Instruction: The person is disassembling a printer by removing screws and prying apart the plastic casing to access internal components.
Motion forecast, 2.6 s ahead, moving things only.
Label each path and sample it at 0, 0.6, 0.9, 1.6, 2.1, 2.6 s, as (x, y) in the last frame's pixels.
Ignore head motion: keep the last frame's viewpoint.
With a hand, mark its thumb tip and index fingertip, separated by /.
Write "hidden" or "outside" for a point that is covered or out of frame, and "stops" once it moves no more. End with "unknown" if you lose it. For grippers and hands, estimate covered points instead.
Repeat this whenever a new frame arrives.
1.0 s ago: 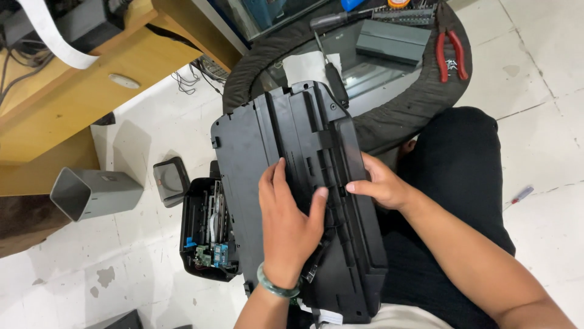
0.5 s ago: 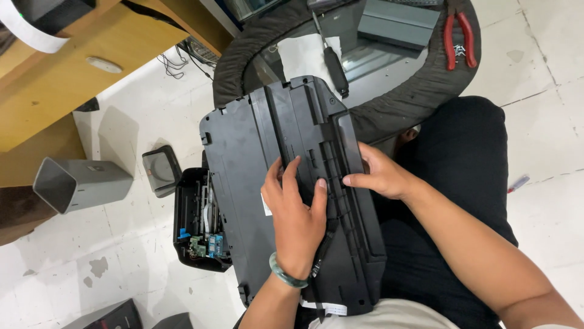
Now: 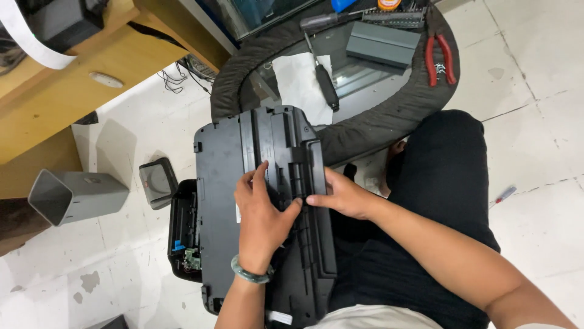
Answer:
black printer scanner unit: (265, 218) (262, 214) (257, 202) (252, 195) (250, 193) (252, 188)
black-handled screwdriver: (323, 79) (323, 79) (323, 79) (324, 74) (328, 79) (339, 73)
left hand: (298, 201)/(263, 163) (301, 200)/(277, 167) (277, 198)/(251, 162) (271, 197)/(244, 159) (252, 216)/(221, 166) (255, 211)/(227, 163)
right hand: (307, 200)/(300, 171) (334, 141)/(332, 134) (337, 98)/(340, 86) (331, 98)/(341, 91) (328, 105)/(339, 102) (347, 92)/(358, 85)

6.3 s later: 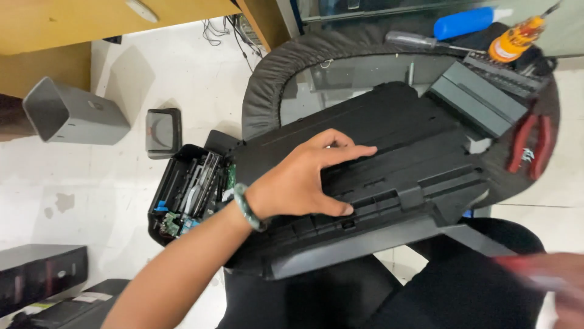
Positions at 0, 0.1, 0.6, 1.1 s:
black printer scanner unit: (356, 183) (350, 187) (315, 183) (312, 209)
small screwdriver with clear and red handle: (516, 265) (436, 276) (382, 254) (385, 255)
left hand: (349, 210)/(375, 152) (347, 214)/(374, 158) (344, 223)/(371, 190) (359, 277)/(336, 216)
right hand: (554, 291)/(529, 263) (439, 303)/(443, 282) (384, 262)/(396, 257) (414, 259)/(406, 254)

